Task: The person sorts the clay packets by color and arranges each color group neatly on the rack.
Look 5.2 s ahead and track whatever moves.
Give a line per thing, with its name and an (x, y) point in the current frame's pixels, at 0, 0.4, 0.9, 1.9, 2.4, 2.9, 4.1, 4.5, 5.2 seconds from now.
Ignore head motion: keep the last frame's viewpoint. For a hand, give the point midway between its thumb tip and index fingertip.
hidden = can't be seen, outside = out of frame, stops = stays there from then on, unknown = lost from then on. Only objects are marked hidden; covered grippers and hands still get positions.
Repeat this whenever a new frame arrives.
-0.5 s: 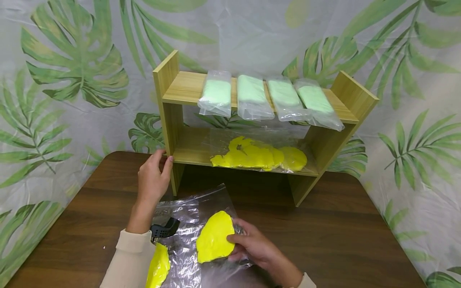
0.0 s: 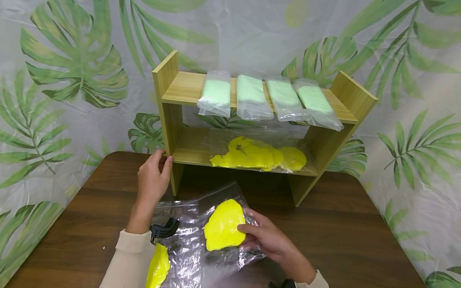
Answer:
yellow clay in clear zip bag: (224, 226) (231, 220) (237, 219) (240, 189) (237, 161) (231, 144) (231, 166) (229, 163) (227, 153)
right hand: (243, 217) (251, 212) (256, 210) (261, 183) (258, 158) (252, 140) (255, 164) (250, 159) (250, 155)

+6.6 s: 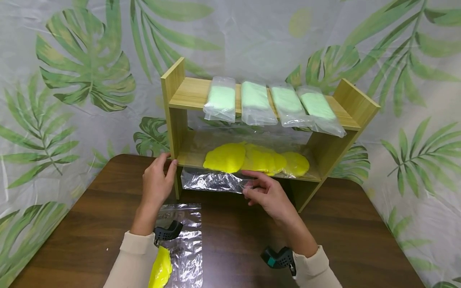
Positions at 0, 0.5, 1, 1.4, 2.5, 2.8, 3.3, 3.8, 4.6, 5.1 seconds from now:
left hand: (179, 158) (179, 158) (179, 159) (179, 158) (180, 159) (180, 159) (180, 159) (179, 159) (165, 181) (152, 212)
right hand: (245, 181) (256, 180) (274, 177) (290, 174) (331, 172) (330, 171) (324, 172) stops

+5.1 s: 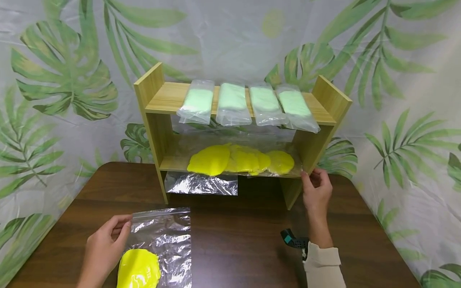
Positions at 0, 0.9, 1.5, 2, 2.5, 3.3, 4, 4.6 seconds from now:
yellow clay in clear zip bag: (142, 268) (141, 268) (142, 268) (144, 265) (146, 262) (146, 260) (146, 260) (149, 257)
left hand: (137, 218) (129, 258) (134, 261) (135, 253) (139, 255) (142, 255) (142, 254) (143, 249)

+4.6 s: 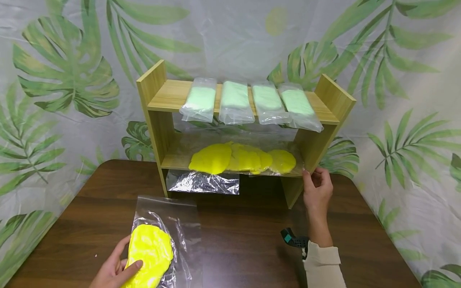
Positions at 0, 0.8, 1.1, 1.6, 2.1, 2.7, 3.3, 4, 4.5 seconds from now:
yellow clay in clear zip bag: (151, 255) (148, 244) (145, 235) (149, 209) (168, 189) (183, 176) (178, 177) (183, 170) (183, 163)
left hand: (144, 247) (139, 231) (138, 219) (140, 195) (160, 177) (177, 164) (177, 165) (171, 162) (176, 168)

